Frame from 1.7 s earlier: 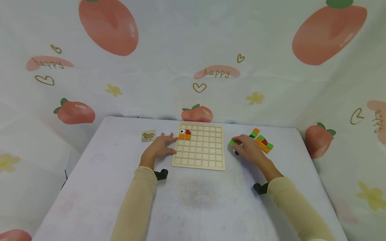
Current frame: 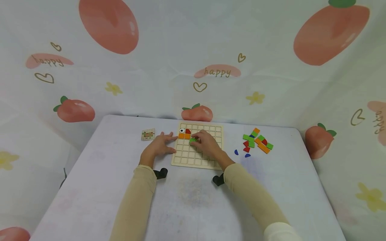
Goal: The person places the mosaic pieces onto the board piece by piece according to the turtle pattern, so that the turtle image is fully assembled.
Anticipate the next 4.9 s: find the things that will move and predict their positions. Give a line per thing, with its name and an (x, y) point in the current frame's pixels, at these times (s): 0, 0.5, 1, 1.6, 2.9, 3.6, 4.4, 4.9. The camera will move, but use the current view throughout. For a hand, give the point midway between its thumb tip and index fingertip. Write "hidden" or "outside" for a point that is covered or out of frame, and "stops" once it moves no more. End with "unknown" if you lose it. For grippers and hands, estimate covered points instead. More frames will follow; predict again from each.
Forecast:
right hand: (189, 141) (183, 142) (183, 143) (187, 141) (220, 140) (243, 144) (247, 150) (245, 150)

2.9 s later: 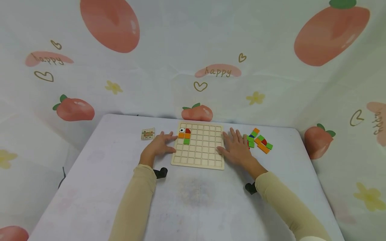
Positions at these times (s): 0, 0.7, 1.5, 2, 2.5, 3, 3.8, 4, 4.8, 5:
red quarter-circle tile: (246, 149) (246, 149) (247, 149) (246, 148) (249, 143) (239, 140) (211, 139) (204, 141) (186, 146) (186, 146)
right hand: (220, 140) (243, 144) (246, 150) (245, 150) (242, 145) (235, 140) (208, 141) (201, 143) (183, 148) (183, 148)

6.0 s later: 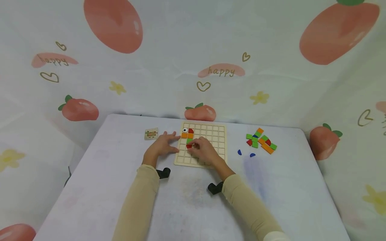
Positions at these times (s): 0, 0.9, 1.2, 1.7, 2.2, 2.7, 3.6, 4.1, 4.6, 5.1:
green square tile: (249, 137) (249, 137) (249, 137) (249, 137) (249, 137) (249, 137) (235, 133) (223, 134) (209, 135) (197, 140)
right hand: (186, 148) (203, 143) (214, 140) (233, 134) (248, 134) (249, 137) (234, 132) (221, 135) (206, 136) (195, 141)

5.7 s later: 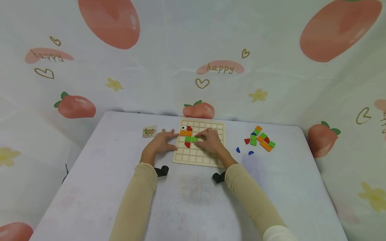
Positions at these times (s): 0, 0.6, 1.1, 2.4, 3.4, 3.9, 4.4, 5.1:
red quarter-circle tile: (247, 141) (247, 141) (247, 141) hidden (247, 140) (243, 137) (237, 135) (226, 129)
right hand: (193, 141) (193, 138) (196, 134) (234, 133) (246, 141) (242, 138) (235, 135) (221, 130)

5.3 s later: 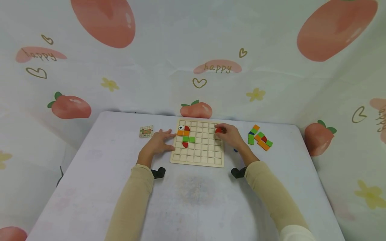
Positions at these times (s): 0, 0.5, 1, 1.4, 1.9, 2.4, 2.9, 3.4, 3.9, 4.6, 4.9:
red quarter-circle tile: (219, 131) (207, 131) (196, 131) (193, 133) stops
right hand: (214, 131) (203, 132) (191, 132) (189, 133) (193, 131) (193, 129) (198, 125) (210, 129) (225, 131) (247, 136) (250, 139)

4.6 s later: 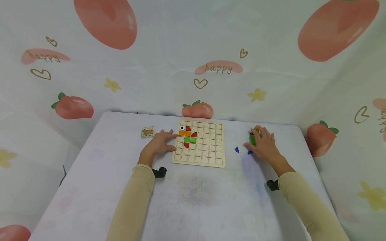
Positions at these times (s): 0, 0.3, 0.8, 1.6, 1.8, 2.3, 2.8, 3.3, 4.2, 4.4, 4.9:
green square tile: (252, 142) (252, 142) (252, 142) (240, 138) (233, 137) (213, 138) (195, 143) stops
right hand: (248, 136) (251, 140) (252, 144) (239, 140) (231, 139) (210, 140) (192, 146) (189, 147) (190, 146) (192, 146) (199, 144)

